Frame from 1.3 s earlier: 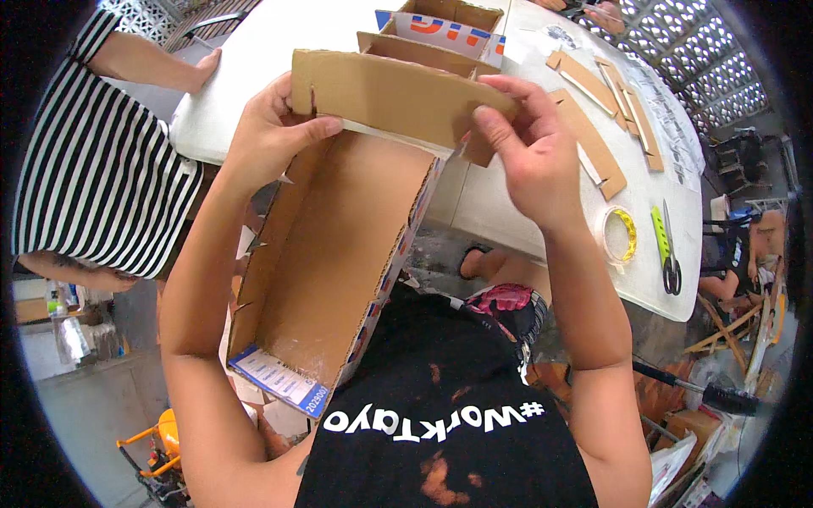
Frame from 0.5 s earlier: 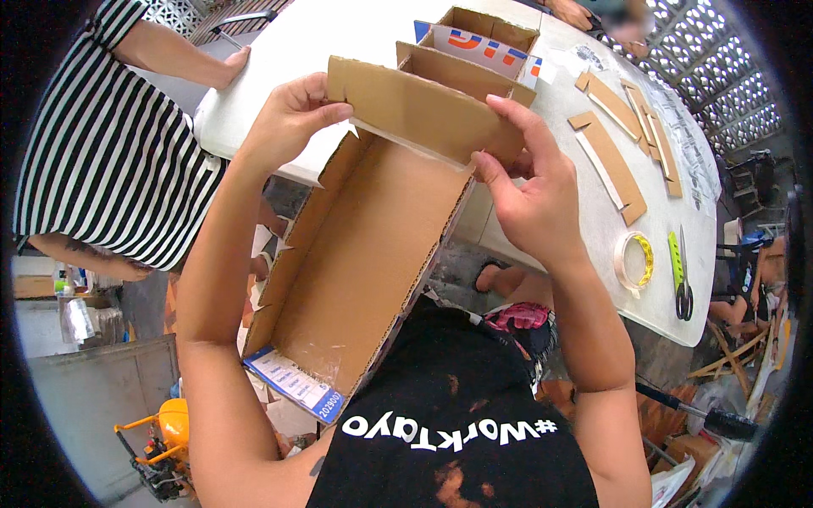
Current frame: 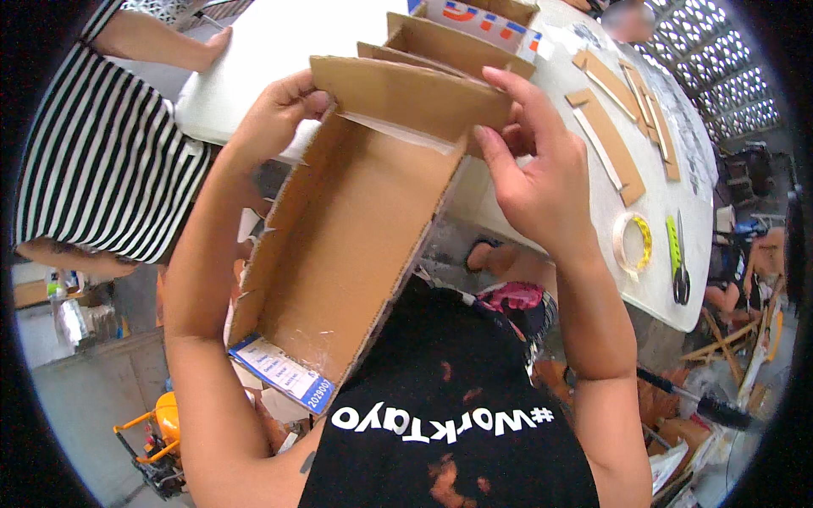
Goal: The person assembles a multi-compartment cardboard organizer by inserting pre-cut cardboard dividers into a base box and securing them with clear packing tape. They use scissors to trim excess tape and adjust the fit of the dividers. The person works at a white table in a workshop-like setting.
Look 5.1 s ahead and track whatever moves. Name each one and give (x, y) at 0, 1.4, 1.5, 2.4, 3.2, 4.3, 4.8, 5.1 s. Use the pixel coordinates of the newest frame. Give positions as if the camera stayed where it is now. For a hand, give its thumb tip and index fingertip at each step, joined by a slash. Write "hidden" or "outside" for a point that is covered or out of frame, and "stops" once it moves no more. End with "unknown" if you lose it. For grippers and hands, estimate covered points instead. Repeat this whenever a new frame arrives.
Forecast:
long cardboard organizer box: (371, 193) (400, 197) (398, 200) (381, 191) (372, 198) (398, 184) (393, 166) (404, 140)
slotted cardboard divider with printed back: (409, 99) (428, 140) (427, 144) (405, 133) (424, 136) (423, 137) hidden hidden
left hand: (326, 96)/(341, 84) (333, 118)/(348, 109) (340, 122)/(353, 112) (365, 83)/(358, 103) (380, 80)/(372, 96) (386, 117)/(401, 97) (375, 131)/(369, 123) (375, 134)/(380, 123)
right hand: (485, 135)/(490, 80) (499, 190)/(506, 171) (495, 193)/(504, 174) (413, 139)/(427, 130) (400, 133)/(425, 134) (429, 141)/(436, 133) (390, 158)/(394, 159) (400, 161)/(401, 153)

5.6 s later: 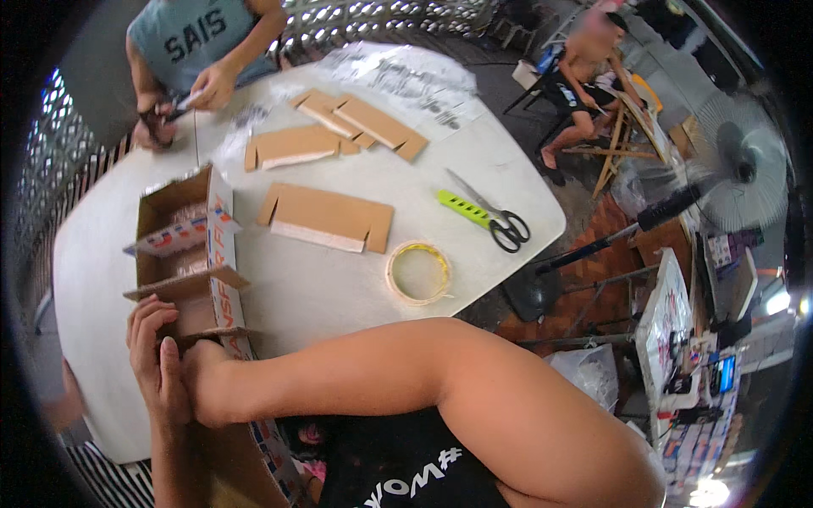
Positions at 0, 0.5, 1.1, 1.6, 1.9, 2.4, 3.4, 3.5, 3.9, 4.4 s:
long cardboard organizer box: (210, 387) (210, 403) (231, 425) (213, 429) (231, 431) (214, 427) (228, 433) (207, 431) (214, 386) (211, 385)
slotted cardboard divider with printed back: hidden (197, 356) (204, 381) (206, 383) (205, 384) (205, 386) (192, 381) (186, 397) (218, 397) (222, 396)
left hand: (169, 340)/(169, 319) (127, 361)/(116, 341) (214, 437)/(192, 397) (260, 434)/(252, 400) (223, 435)/(202, 392) (250, 439)/(227, 392) (216, 444)/(194, 416) (172, 437)/(156, 417) (190, 412)/(183, 379) (184, 404)/(186, 390)
right hand: (197, 401)/(183, 383) (173, 386)/(196, 364) (170, 381)/(192, 369) (172, 381)/(192, 368) (172, 382)/(191, 368) (170, 381)/(191, 367) (207, 383)/(206, 366) (192, 389)/(187, 369) (268, 427)/(246, 393) (250, 402)/(248, 391)

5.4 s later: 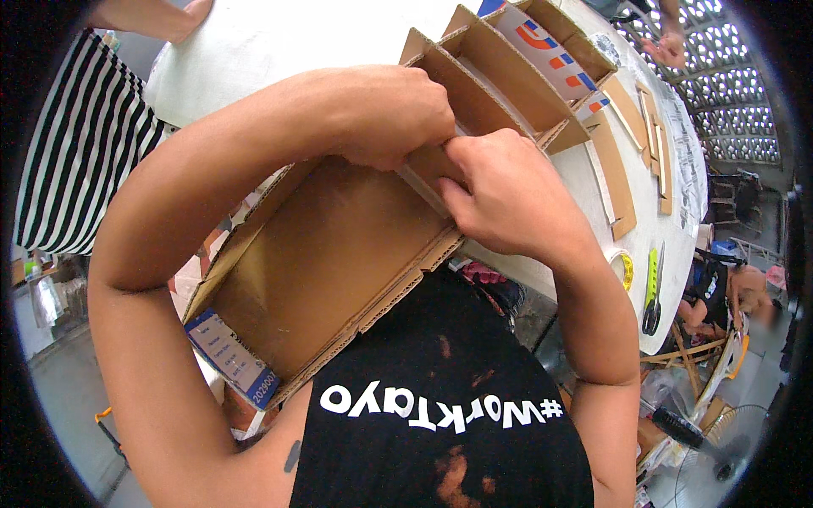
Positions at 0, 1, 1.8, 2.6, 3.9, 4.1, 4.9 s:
long cardboard organizer box: (387, 197) (400, 198) (362, 184) (371, 183) (412, 159) (418, 152) (404, 151)
slotted cardboard divider with printed back: (432, 159) (433, 153) (419, 154) (413, 149) (456, 145) (455, 143) (423, 157)
left hand: (378, 145)/(408, 143) (405, 122)/(435, 104) (396, 244)/(414, 214) (409, 228)/(426, 207) (412, 192)/(421, 175) (404, 201)/(420, 184) (394, 231)/(422, 210)
right hand: (457, 180)/(467, 180) (466, 184)/(468, 176) (427, 155)/(421, 142) (415, 150)/(416, 142) (495, 209)/(511, 181) (490, 216)/(507, 186) (478, 231)/(497, 199)

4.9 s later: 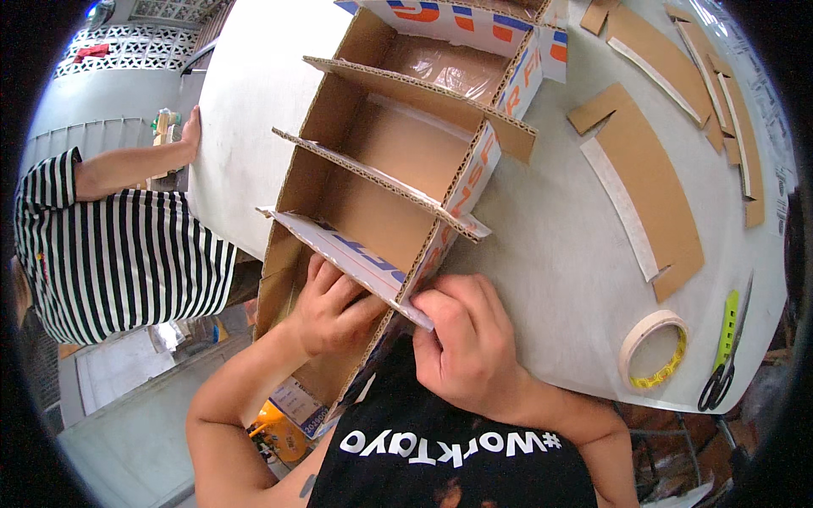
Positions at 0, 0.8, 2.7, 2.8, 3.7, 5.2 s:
long cardboard organizer box: (362, 235) (349, 293) (390, 277) (391, 279) (367, 264) (357, 264)
slotted cardboard divider with printed back: (349, 260) (315, 258) (380, 223) (380, 225) (373, 213) (356, 220)
left hand: (375, 309)/(391, 292) (336, 316)/(331, 294) (374, 308)/(357, 264) (373, 307)/(357, 264) (382, 315)/(414, 280) (381, 320)/(407, 283)
right hand: (427, 322)/(421, 299) (306, 252)/(327, 209) (349, 218)/(372, 191) (349, 218)/(372, 191) (405, 235)/(388, 186) (393, 240)/(384, 197)

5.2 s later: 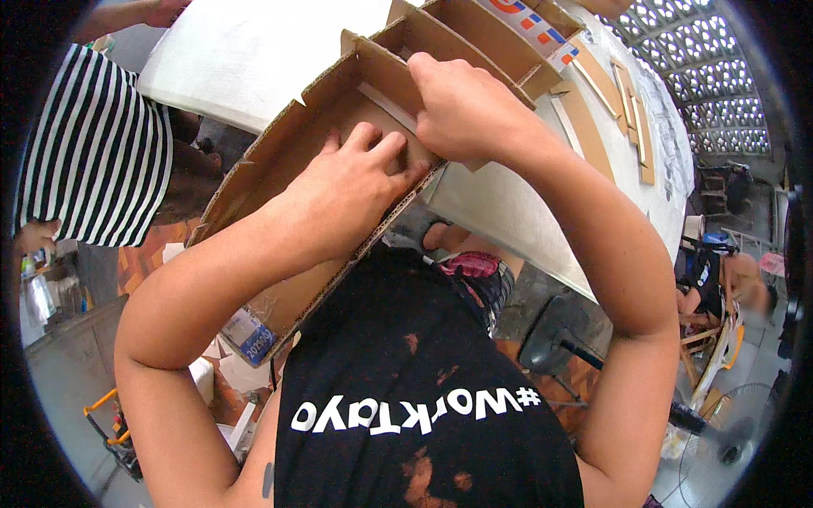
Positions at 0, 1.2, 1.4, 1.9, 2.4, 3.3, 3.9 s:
long cardboard organizer box: (362, 140) (371, 159) (360, 151) (394, 155) (380, 148) (373, 145) (374, 141)
slotted cardboard divider with printed back: (400, 89) (403, 90) (408, 89) (437, 117) (424, 104) (420, 95) (409, 92)
left hand: (375, 198)/(417, 159) (372, 86)/(390, 68) (384, 64)/(401, 50) (403, 107)/(422, 108) outside (330, 130)/(355, 88) (378, 156)/(403, 131)
right hand: (432, 110)/(427, 82) (397, 79)/(413, 78) (431, 76)/(459, 64) (495, 175)/(497, 171) (492, 169)/(495, 167) (477, 156)/(479, 153) (475, 154)/(479, 152)

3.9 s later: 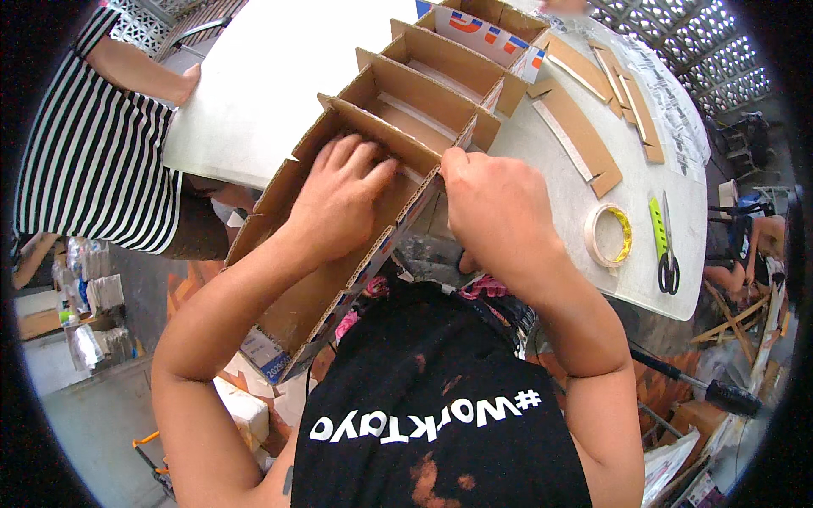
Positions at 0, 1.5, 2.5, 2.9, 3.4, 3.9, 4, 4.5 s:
long cardboard organizer box: (368, 184) (358, 148) (357, 155) (359, 154) (341, 200) stops
slotted cardboard divider with printed back: (381, 137) (342, 114) stops
slotted brown cardboard divider: (577, 136) (568, 124) (563, 125) (583, 105) (469, 114) (363, 37) (354, 52) (381, 61)
left hand: (379, 196)/(395, 169) (355, 157)/(332, 153) (391, 210)/(401, 152) (381, 167)/(382, 145) (419, 158)/(429, 144) (356, 78)/outside (357, 93)/outside (348, 83)/outside
right hand: (458, 178)/(463, 175) (566, 162)/(592, 142) (573, 140)/(594, 135) (596, 117)/(599, 106) (490, 113)/(483, 87) (396, 76)/(406, 1) (393, 84)/(389, 11) (437, 118)/(421, 29)

